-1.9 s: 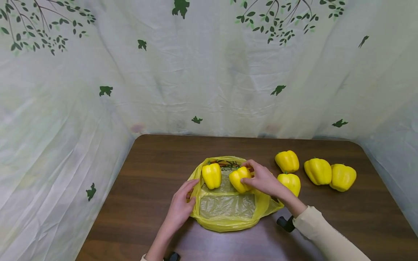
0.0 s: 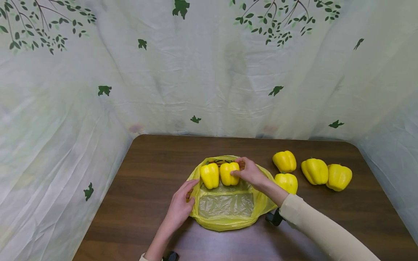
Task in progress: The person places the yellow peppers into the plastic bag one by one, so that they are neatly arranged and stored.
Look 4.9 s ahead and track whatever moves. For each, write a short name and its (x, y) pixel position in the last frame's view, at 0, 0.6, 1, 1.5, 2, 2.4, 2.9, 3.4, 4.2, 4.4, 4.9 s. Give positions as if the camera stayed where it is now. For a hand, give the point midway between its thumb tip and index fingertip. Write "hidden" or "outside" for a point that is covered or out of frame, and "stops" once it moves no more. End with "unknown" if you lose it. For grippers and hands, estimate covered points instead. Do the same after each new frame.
right hand: (227, 167) (228, 167) (231, 167) (238, 170) (244, 171) (253, 170) (267, 166) (278, 160) (283, 156) stops

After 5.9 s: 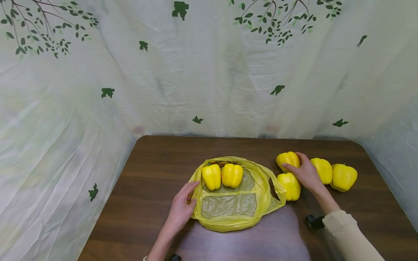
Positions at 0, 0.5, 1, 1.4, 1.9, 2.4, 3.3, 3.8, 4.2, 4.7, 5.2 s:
yellow bell pepper: (288, 162) (289, 162) (291, 159) (293, 157) (288, 158) (282, 160) (267, 169) (258, 173) (254, 175) (252, 176) (249, 175)
right hand: (284, 158) (285, 158) (288, 155) (289, 152) (284, 153) (278, 157) (261, 165) (254, 168) (250, 169) (248, 171) (246, 174)

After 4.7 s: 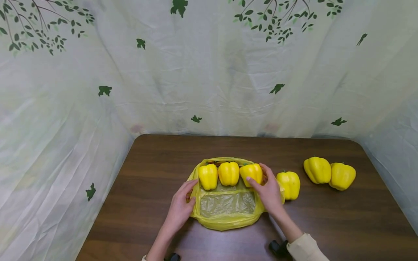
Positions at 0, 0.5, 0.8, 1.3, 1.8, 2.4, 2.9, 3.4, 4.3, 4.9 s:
right hand: (248, 170) (245, 173) (245, 173) (245, 173) (247, 175) (256, 184) (271, 185) (284, 182) (286, 177) (285, 178)

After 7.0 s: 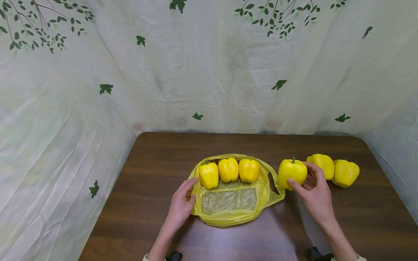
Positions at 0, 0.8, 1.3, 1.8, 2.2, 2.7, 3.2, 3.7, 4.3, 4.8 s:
yellow bell pepper: (293, 174) (276, 179) (265, 181) (253, 185) (247, 189) (238, 192) (228, 197) (221, 201) (214, 200) (211, 200)
right hand: (291, 170) (274, 175) (261, 177) (251, 181) (243, 185) (235, 190) (224, 194) (216, 196) (210, 194) (207, 194)

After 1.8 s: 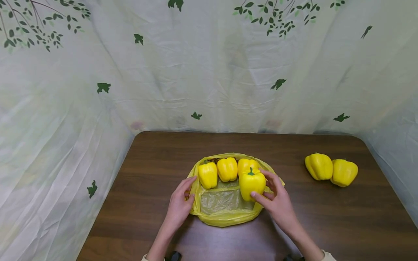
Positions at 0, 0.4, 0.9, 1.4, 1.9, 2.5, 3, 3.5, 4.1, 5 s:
yellow bell pepper: (252, 185) (246, 189) (237, 192) (227, 197) (220, 200) (212, 200) (209, 200) stops
right hand: (250, 181) (242, 185) (234, 189) (223, 194) (215, 196) (209, 194) (205, 193) (206, 193) (212, 196) (239, 191)

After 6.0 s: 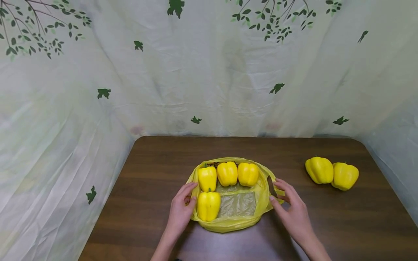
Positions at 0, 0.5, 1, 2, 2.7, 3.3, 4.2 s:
right hand: (265, 190) (277, 190) (297, 186) (330, 180) (343, 168) (347, 167) (344, 172)

